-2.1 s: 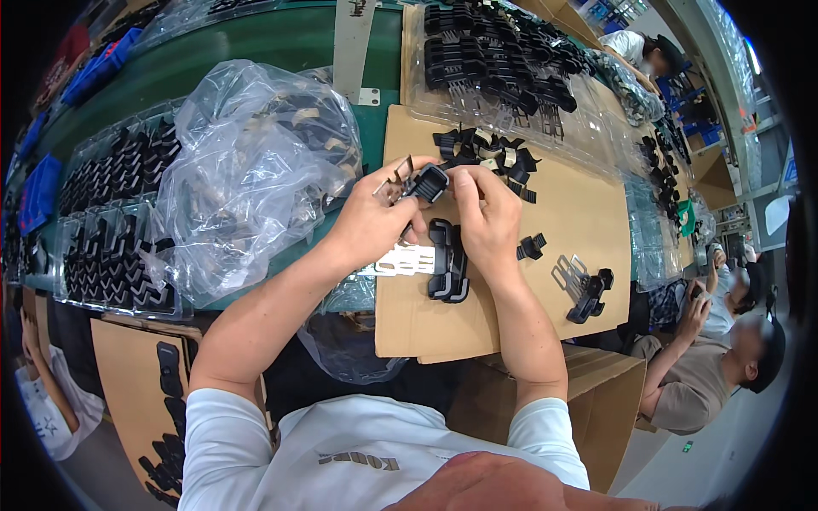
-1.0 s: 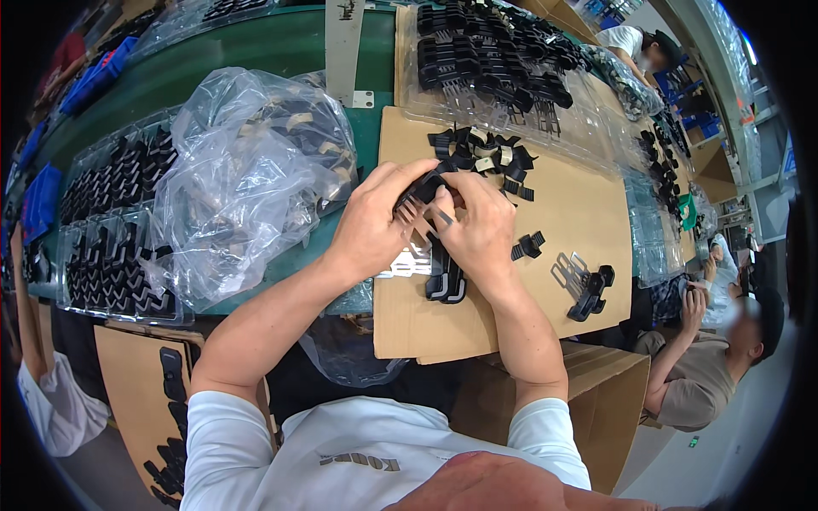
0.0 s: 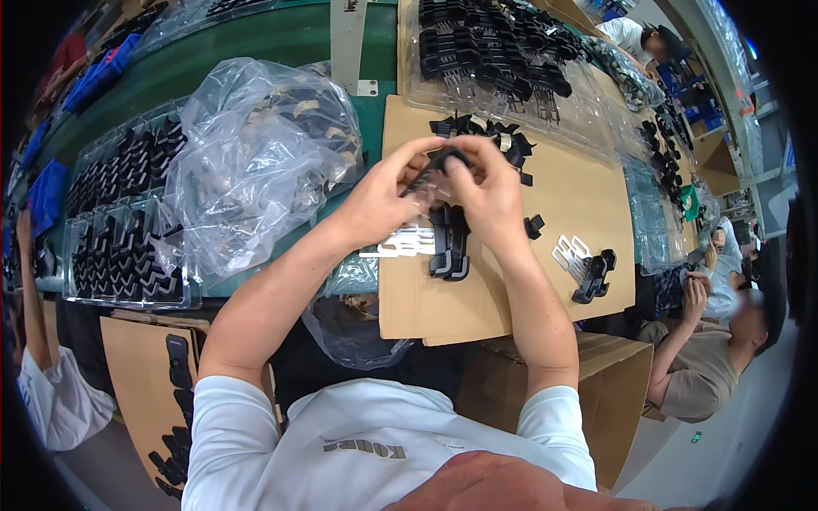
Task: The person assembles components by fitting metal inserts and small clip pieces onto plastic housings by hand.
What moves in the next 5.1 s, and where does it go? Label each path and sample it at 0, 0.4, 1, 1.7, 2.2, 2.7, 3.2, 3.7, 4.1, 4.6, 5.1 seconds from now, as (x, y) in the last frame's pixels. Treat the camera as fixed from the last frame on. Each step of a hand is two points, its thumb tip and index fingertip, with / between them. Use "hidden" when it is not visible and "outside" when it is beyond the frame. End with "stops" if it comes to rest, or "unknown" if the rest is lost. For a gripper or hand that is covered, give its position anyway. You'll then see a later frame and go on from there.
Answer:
black housing with metal bracket: (438, 166) (435, 212) (431, 229) hidden hidden hidden hidden hidden hidden hidden hidden
stack of black housings with metal brackets: (449, 241) (449, 241) (440, 256) (436, 244) (437, 218) (467, 188) (439, 150) (382, 118) (401, 115) (611, 67) (571, 60)
left hand: (426, 193)/(446, 148) (385, 129)/(413, 118) (417, 151)/(424, 163) (436, 185)/(427, 184) (429, 182)/(426, 174) (425, 167)/(425, 157) (430, 181)/(439, 194) (385, 142)/(407, 133) (396, 156)/(426, 146) (424, 206)/(429, 192) (419, 218)/(427, 206)
right hand: (452, 165)/(448, 149) (451, 189)/(446, 178) (440, 209)/(453, 194) (424, 252)/(451, 201) (440, 231)/(447, 188) (473, 196)/(472, 151) (449, 155)/(453, 114) (405, 157)/(400, 151) (417, 155)/(407, 146) (581, 91)/(570, 93) (569, 82)/(570, 90)

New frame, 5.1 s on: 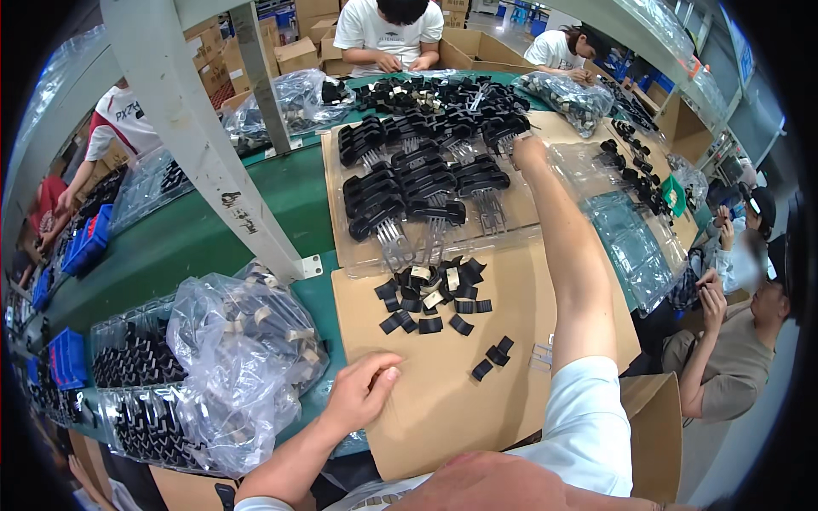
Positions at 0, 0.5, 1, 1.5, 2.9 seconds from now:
black housing with metal bracket: (579, 372) (579, 372) (579, 372) (579, 372) (543, 302)
right hand: (514, 144)/(518, 150) (504, 147)/(511, 149) (533, 151)/(534, 152) (524, 334)/(524, 315) (539, 303)/(545, 280)

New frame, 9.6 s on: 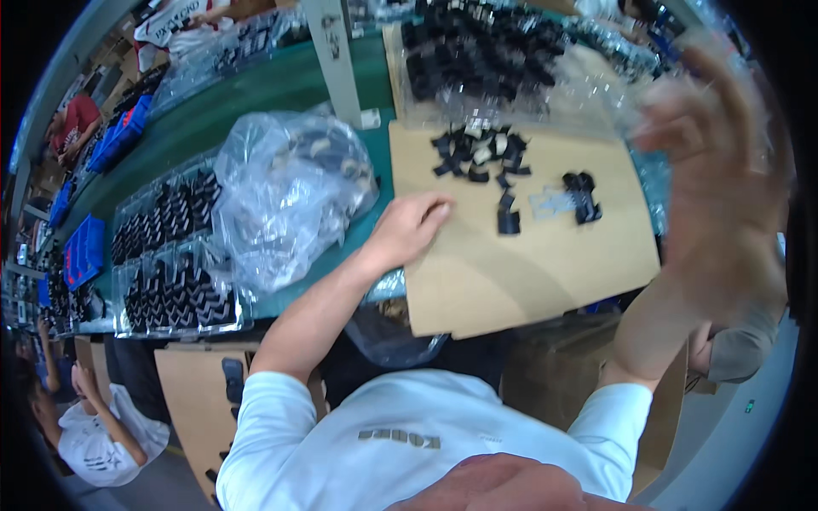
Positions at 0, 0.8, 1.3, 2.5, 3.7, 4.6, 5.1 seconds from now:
black housing with metal bracket: (576, 198) (576, 198) (576, 198) (440, 191) (437, 191) (419, 204) (424, 211)
left hand: (444, 213)/(447, 205) (443, 217)/(447, 212) (441, 217)/(447, 211) (438, 196)/(439, 169) (435, 190)/(438, 186) (428, 193)/(431, 181) (428, 196)/(429, 178)
right hand: (653, 215)/(654, 129) (507, 165)/(509, 160) (518, 165)/(518, 157) (454, 172)/(454, 162) (492, 175)/(487, 158) (463, 163)/(459, 168) (451, 162)/(449, 169)

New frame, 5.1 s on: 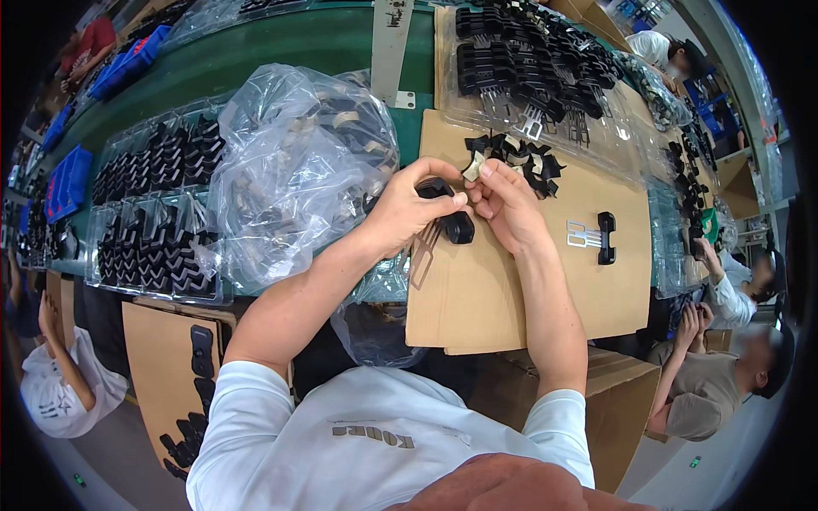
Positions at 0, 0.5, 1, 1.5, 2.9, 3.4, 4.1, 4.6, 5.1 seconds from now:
black housing with metal bracket: (447, 213) (438, 222) (433, 224) (432, 223) (434, 228) (435, 230) (436, 230) (435, 227) (434, 214)
small curved black adhesive pad: (474, 167) (473, 173) (467, 176) (457, 180) (461, 193) (460, 195) (459, 195) (460, 189) (455, 167)
beige backing paper: (473, 167) (473, 173) (468, 176) (456, 180) hidden hidden hidden (463, 187) (521, 176)
left hand: (453, 197)/(456, 178) (456, 186)/(457, 182) (453, 191)/(456, 194) (446, 187)/(448, 190) (450, 200)/(450, 202) (449, 202)/(449, 203) (450, 201)/(449, 202) (448, 197)/(448, 199) (445, 173)/(444, 177)
right hand: (484, 168)/(479, 173) (485, 173)/(477, 179) (478, 178)/(472, 185) (464, 190)/(466, 182) (467, 197)/(466, 196) (466, 199)/(464, 200) (469, 199)/(464, 200) (472, 187)/(469, 190) (533, 192)/(523, 189)

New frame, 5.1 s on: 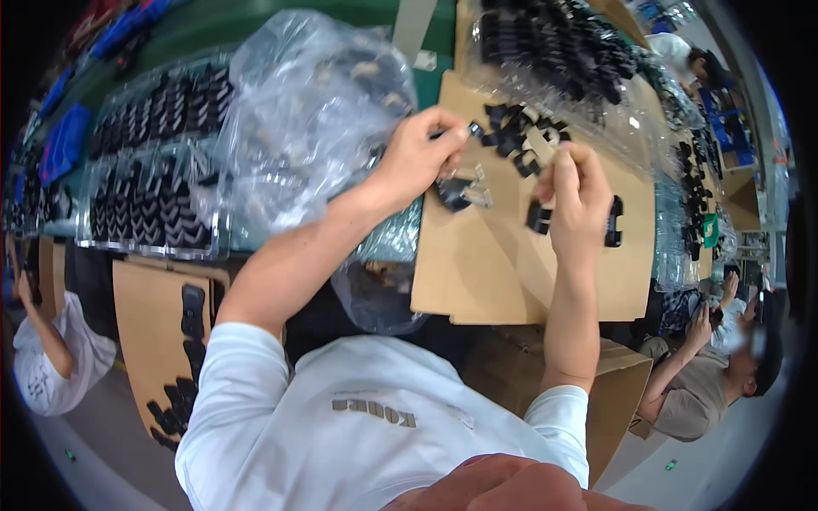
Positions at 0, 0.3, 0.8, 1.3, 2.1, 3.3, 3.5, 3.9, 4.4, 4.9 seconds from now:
black housing with metal bracket: (449, 175) (455, 174) (455, 175) (453, 189) (460, 160) (482, 162) (471, 157) stops
small curved black adhesive pad: (474, 130) (484, 127) (486, 131) (493, 144) (490, 146) (503, 145) (512, 136) (505, 140) (494, 140) (490, 140)
beige backing paper: (542, 146) (390, 279) hidden hidden hidden hidden hidden hidden hidden hidden
left hand: (463, 134)/(462, 139) (473, 131)/(473, 134) (477, 132)/(477, 136) (478, 140)/(480, 146) (427, 102)/(444, 117) (467, 163)/(474, 162) (462, 156)/(471, 154) (462, 158)/(476, 148) (459, 164)/(477, 140) (456, 167)/(478, 140)
right hand: (553, 163)/(542, 159) (424, 291)/(414, 283) (419, 294)/(404, 283) (514, 153)/(515, 128) (491, 149)/(485, 141) (500, 155)/(504, 137) (514, 148)/(522, 128) (510, 153)/(514, 139) (501, 153)/(503, 142) (488, 158)/(492, 148)

